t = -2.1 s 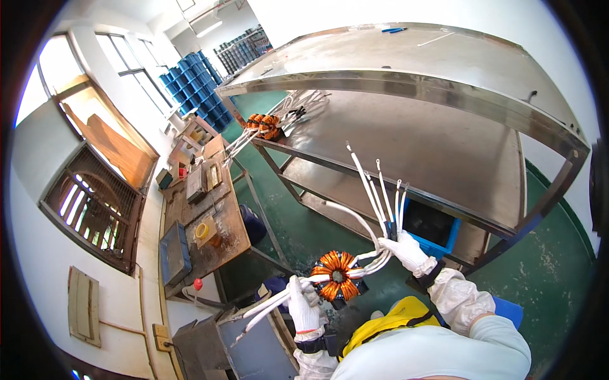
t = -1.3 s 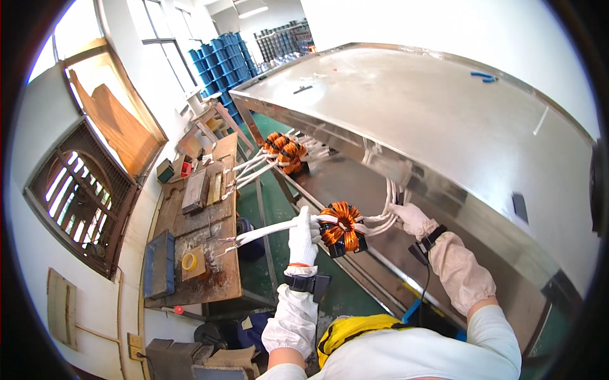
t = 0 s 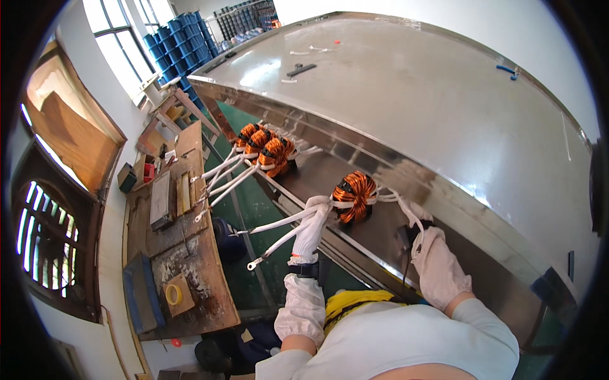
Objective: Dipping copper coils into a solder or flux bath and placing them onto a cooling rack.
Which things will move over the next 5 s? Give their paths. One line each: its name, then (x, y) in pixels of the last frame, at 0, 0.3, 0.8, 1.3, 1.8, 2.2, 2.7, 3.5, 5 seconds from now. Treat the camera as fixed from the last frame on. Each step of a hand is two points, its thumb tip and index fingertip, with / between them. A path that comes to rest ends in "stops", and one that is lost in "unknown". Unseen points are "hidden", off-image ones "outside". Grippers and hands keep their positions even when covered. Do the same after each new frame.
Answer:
copper toroidal coil with black base and white leads: (354, 197) (351, 198) (356, 199) (356, 204) (361, 205) (364, 201) (365, 200) (306, 164) (297, 174)
left hand: (323, 205)/(327, 202) (320, 210)/(324, 206) (326, 213)/(329, 210) (323, 226)/(330, 218) (368, 231)/(360, 222) (364, 212)/(358, 188) (366, 212)/(360, 187) (307, 175)/(296, 153) (317, 357)/(315, 360)
right hand: (401, 188)/(399, 186) (407, 182)/(405, 179) (418, 185)/(416, 184) (421, 196)/(416, 195) (423, 206)/(416, 204) (445, 187)/(436, 183) (428, 159)/(415, 161) (412, 210)/(403, 213) (344, 272)/(340, 272)

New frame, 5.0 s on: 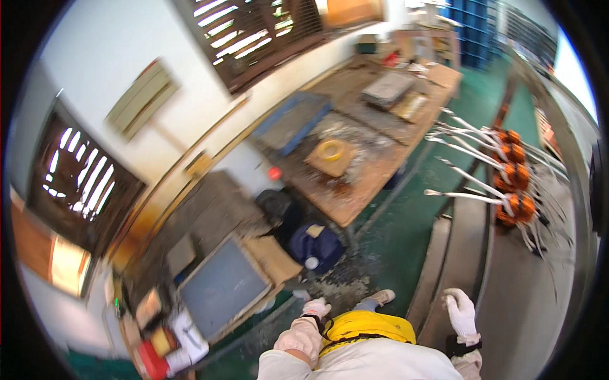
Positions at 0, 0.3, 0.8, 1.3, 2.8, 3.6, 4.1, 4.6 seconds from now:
left hand: (332, 307)/(325, 305) (306, 360)/(300, 362) (297, 374)/(299, 374) outside outside outside outside outside
right hand: (449, 299)/(446, 295) (418, 305)/(415, 302) (302, 330)/(300, 326) outside outside outside outside (223, 374)/(229, 372)

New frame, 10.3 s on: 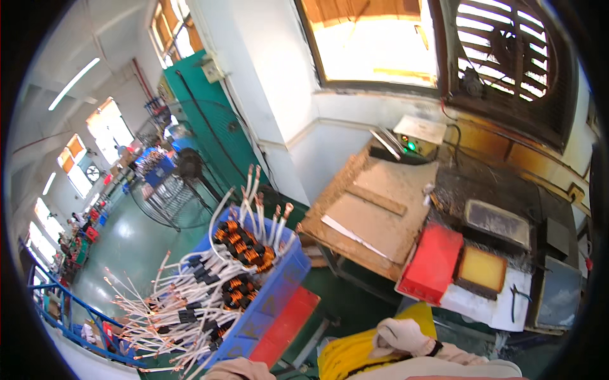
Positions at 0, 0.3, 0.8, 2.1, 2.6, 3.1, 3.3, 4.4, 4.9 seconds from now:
right hand: (380, 331)/(382, 330) (378, 331)/(379, 330) (380, 316)/(380, 321) (349, 319)/(354, 317) (347, 331)/(349, 328) (337, 344)/(344, 340) (346, 348)/(350, 345) (367, 334)/(370, 333) (379, 327)/(382, 326)

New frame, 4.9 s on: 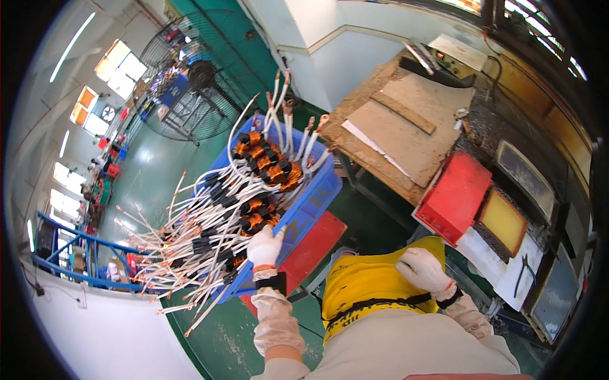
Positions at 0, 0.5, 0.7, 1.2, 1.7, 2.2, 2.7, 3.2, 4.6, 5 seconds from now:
copper coil with black blocks and white leads: (287, 176) (287, 176) (287, 176) (287, 176) (288, 176) (270, 168) (332, 201) (462, 201) (477, 189) (470, 187)
blue plastic crate of coils: (268, 207) (269, 210) (267, 208) (272, 190) stops
left hand: (284, 229)/(269, 236) (284, 226)/(269, 234) (284, 229)/(270, 234) (266, 186)/(258, 179) (275, 186)/(269, 175) (255, 179)/(251, 169) (291, 215)/(289, 189) (442, 200)/(449, 180) (468, 202)/(465, 172) (465, 199)/(463, 171)
right hand: (399, 267)/(403, 265) (428, 258)/(427, 261) (416, 253)/(411, 261) (358, 195)/(353, 189) (360, 184)/(360, 178) (378, 211)/(377, 208) (411, 222)/(415, 204) (518, 228)/(522, 208) (522, 202)/(527, 186) (511, 199)/(515, 199)

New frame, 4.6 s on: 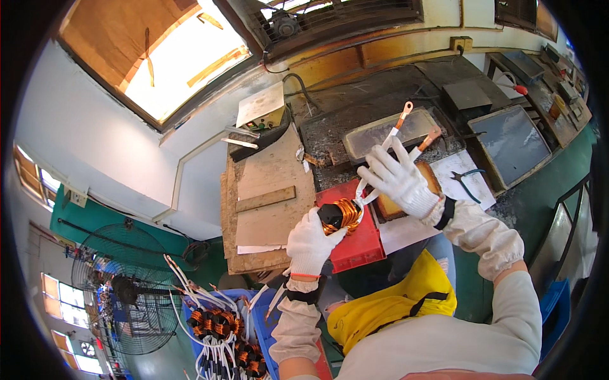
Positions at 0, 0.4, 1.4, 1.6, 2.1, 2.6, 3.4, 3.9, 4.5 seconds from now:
copper coil with black blocks and white leads: (339, 217) (334, 219) (333, 218) (333, 219) (337, 217) (338, 216) (338, 216) (338, 204) (338, 193)
left hand: (343, 231)/(319, 214) (339, 231)/(316, 217) (339, 231)/(316, 217) (341, 231)/(318, 215) (343, 229)/(318, 213) (342, 229)/(318, 214) (343, 228)/(320, 211) (345, 217)/(318, 205) (348, 205)/(318, 202)
right hand: (381, 180)/(369, 169) (377, 180)/(380, 178) (379, 185)/(381, 178) (378, 187)/(380, 180) (377, 190)/(381, 181) (378, 192)/(382, 182) (378, 191)/(383, 182) (378, 165)/(375, 154) (365, 159)/(357, 144)

